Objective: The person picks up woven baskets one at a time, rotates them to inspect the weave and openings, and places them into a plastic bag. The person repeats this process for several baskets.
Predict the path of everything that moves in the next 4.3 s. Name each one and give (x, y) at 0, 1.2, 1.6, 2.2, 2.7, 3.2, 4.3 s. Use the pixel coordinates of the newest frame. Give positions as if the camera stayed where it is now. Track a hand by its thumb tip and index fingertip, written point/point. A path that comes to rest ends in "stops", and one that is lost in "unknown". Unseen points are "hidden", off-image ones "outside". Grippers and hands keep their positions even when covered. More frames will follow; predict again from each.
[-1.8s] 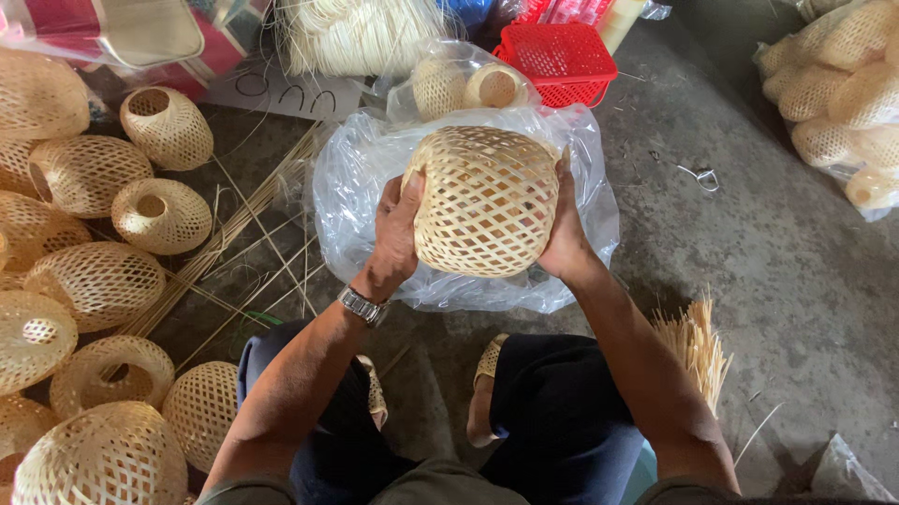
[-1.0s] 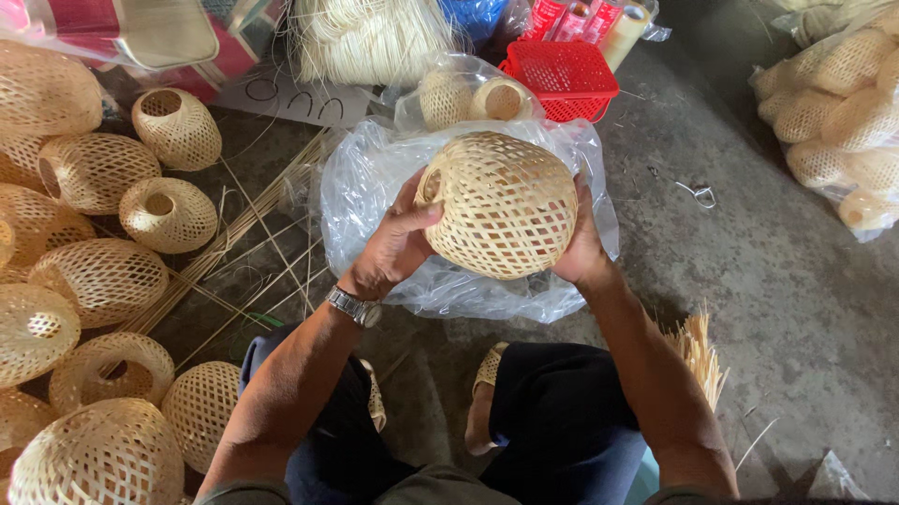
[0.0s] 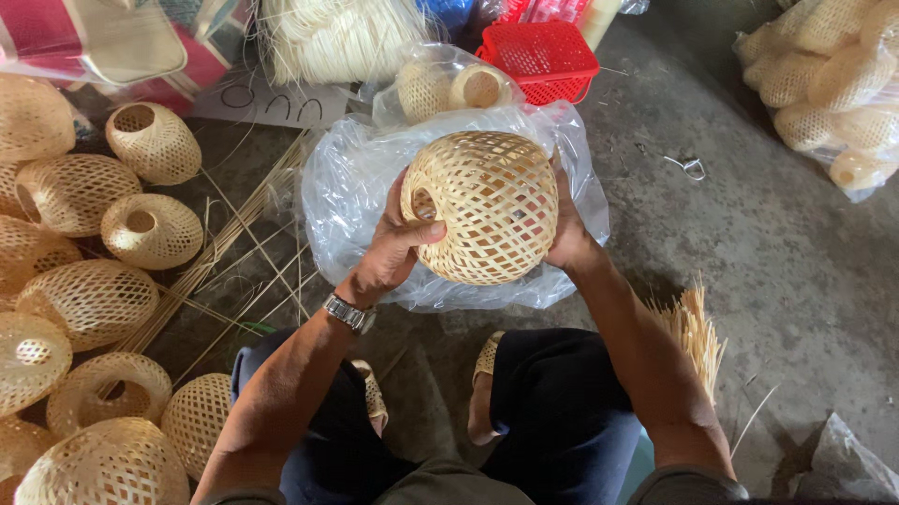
large oval woven bamboo basket: (479, 208) (483, 212) (489, 208) (482, 188) (475, 180) (470, 176) (469, 175)
left hand: (440, 230)/(420, 166) (436, 230)/(435, 173) (426, 228)/(437, 171) (403, 204)/(422, 167) (407, 207)/(407, 159) (416, 213)/(399, 153) (421, 217)/(398, 153)
right hand: (559, 157)/(502, 171) (559, 155)/(507, 162) (584, 153)/(522, 159) (604, 169)/(607, 146) (475, 261)/(504, 211) (478, 257)/(503, 220) (471, 261)/(499, 224)

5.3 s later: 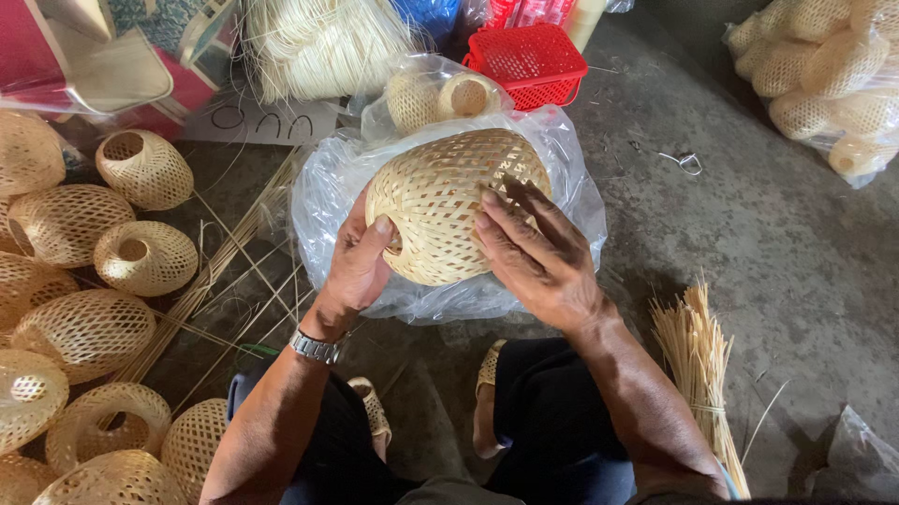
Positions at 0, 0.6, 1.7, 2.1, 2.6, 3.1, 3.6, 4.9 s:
large oval woven bamboo basket: (455, 205) (446, 202) (446, 202) (456, 214) (461, 213) (453, 209) (428, 197) (472, 254)
left hand: (385, 221)/(395, 171) (349, 205)/(400, 178) (351, 203)/(399, 182) (348, 200)/(412, 201) (363, 200)/(372, 201) (353, 193)/(369, 202) (326, 187)/(372, 175) (362, 204)/(408, 219)
right hand: (473, 246)/(475, 220) (492, 254)/(505, 211) (459, 272)/(478, 245) (517, 224)/(543, 150) (544, 190)/(525, 165) (566, 179)/(518, 174) (552, 185)/(525, 170) (521, 234)/(474, 239)

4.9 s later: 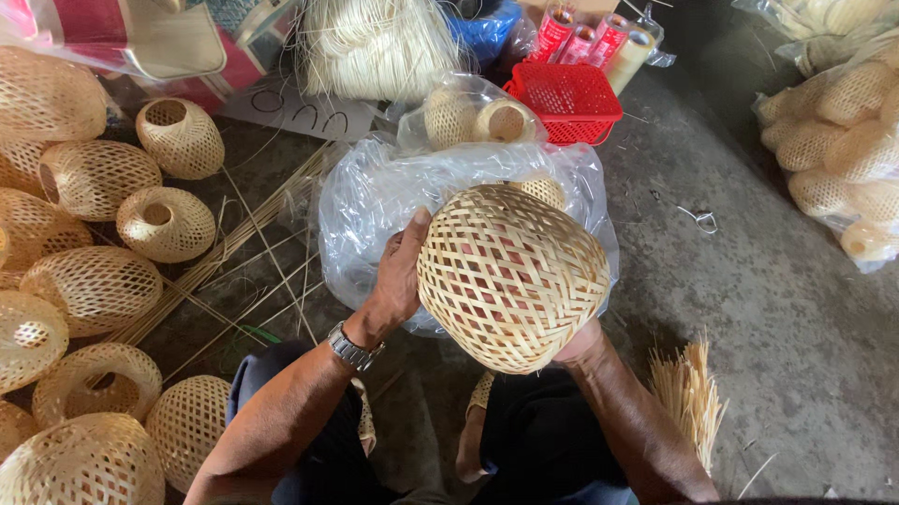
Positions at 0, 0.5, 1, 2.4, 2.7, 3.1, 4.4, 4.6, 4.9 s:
large oval woven bamboo basket: (511, 278) (515, 278) (513, 273) (523, 302) (518, 309) (511, 309) stops
left hand: (418, 212)/(456, 234) (423, 216)/(461, 232) (415, 212)/(452, 204) (451, 295)/(477, 203) (453, 276)/(473, 209) (441, 265)/(471, 212) (426, 268)/(461, 202) (436, 285)/(466, 206) (438, 288)/(469, 206)
right hand: (559, 266)/(512, 263) (567, 266)/(515, 260) (563, 254)/(516, 246) (571, 258)/(524, 252) (568, 263)/(521, 259) (565, 269)/(518, 264) (567, 261)/(521, 258) (567, 269)/(519, 265) (571, 265)/(515, 265)

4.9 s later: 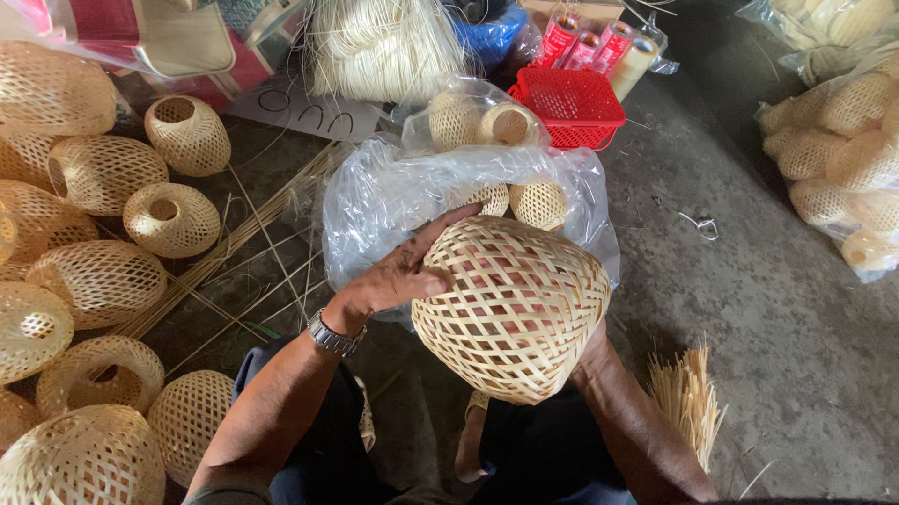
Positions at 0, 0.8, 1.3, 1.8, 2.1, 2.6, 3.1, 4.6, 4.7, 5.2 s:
large oval woven bamboo basket: (510, 309) (511, 294) (514, 298) (513, 296) (518, 284) (508, 290) (516, 290) (494, 265) (479, 250) (482, 245)
left hand: (442, 290)/(474, 209) (443, 277)/(462, 198) (437, 305)/(460, 194) (430, 311)/(460, 200) (439, 292)/(453, 183) (438, 276)/(457, 196) (443, 289)/(463, 195) (431, 254)/(447, 187) (419, 235)/(430, 176) (385, 197)/(411, 165)
right hand: (573, 269)/(518, 268) (550, 254)/(513, 251) (561, 277)/(519, 272) (562, 255)/(521, 251) (572, 249)/(530, 246) (573, 266)/(530, 262) (575, 254)/(530, 249) (549, 251)/(527, 236) (551, 259)/(526, 243) (582, 228)/(558, 190)

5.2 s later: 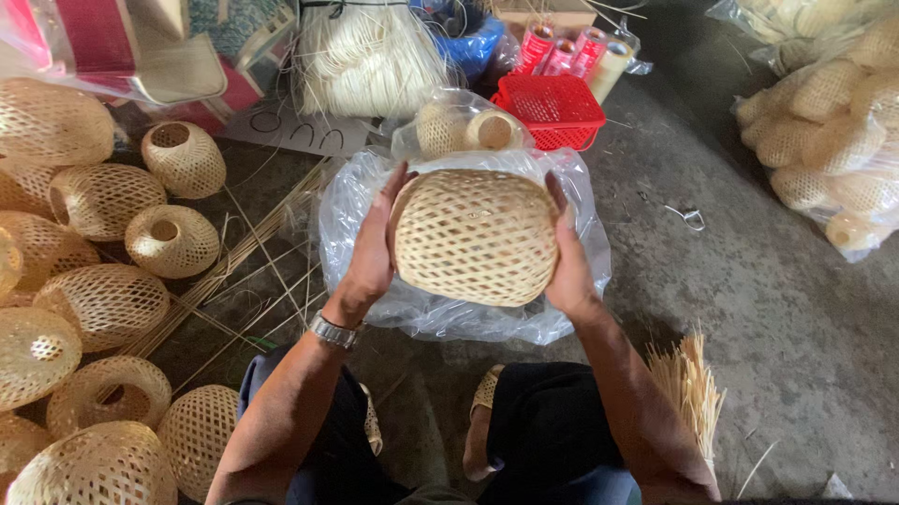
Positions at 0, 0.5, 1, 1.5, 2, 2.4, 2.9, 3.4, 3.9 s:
large oval woven bamboo basket: (475, 237) (468, 238) (494, 233) (485, 231) (480, 247) (486, 241) (538, 257) (532, 280) (517, 254)
large clear plastic bag: (464, 245) (464, 245) (464, 245) (464, 245) (464, 245) (464, 245) (469, 235) (469, 233) (478, 232)
left hand: (379, 194)/(402, 165) (350, 193)/(391, 167) (406, 213)/(434, 185) (439, 222)/(438, 188) (437, 227)/(438, 203) (421, 217)/(446, 234) (438, 243)/(428, 233) (384, 227)/(371, 190) (393, 236)/(361, 182)
right hand: (570, 215)/(546, 181) (548, 216)/(530, 184) (585, 204)/(542, 192) (557, 208)/(530, 224) (531, 231)/(516, 223) (554, 222)/(530, 221) (566, 229)/(571, 206) (544, 253)/(553, 232) (518, 240)/(524, 215)

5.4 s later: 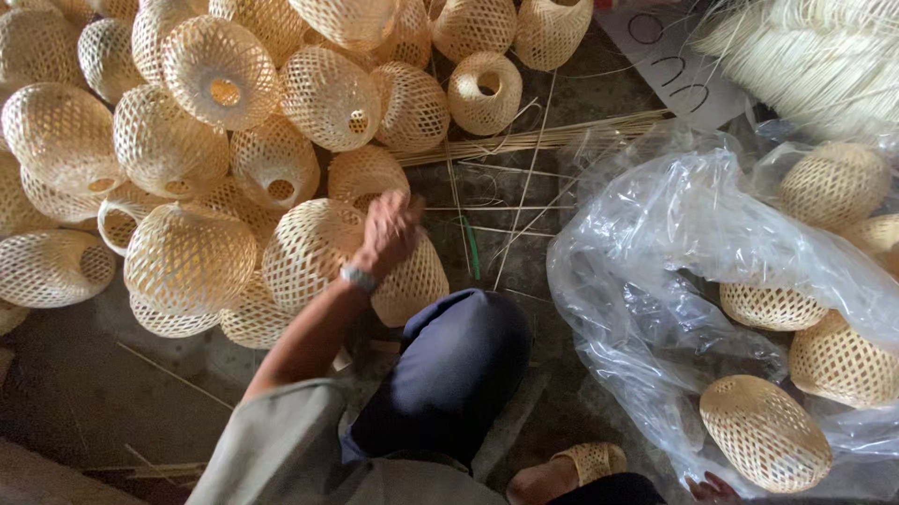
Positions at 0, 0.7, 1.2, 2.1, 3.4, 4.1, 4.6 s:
large oval woven bamboo basket: (764, 432) (764, 432) (764, 432) (764, 432) (761, 433) (769, 434) (817, 501)
rounded woven bamboo basket: (368, 182) (479, 187) (714, 264) (700, 318) (684, 347) stops
oval woven bamboo basket: (412, 278) (412, 278) (412, 278) hidden (477, 250) (506, 241) (769, 273)
left hand: (430, 234)/(422, 198) (491, 197)/(484, 149) (754, 185)/(786, 210) (712, 260)/(715, 294) (467, 276)/(434, 227) (498, 262)/(481, 222) (640, 276)/(661, 183)
right hand: (674, 450)/(692, 440) outside/(795, 500) outside (781, 458)/(860, 431) (734, 449)/(754, 435) (743, 453)/(767, 440) (774, 453)/(800, 428)

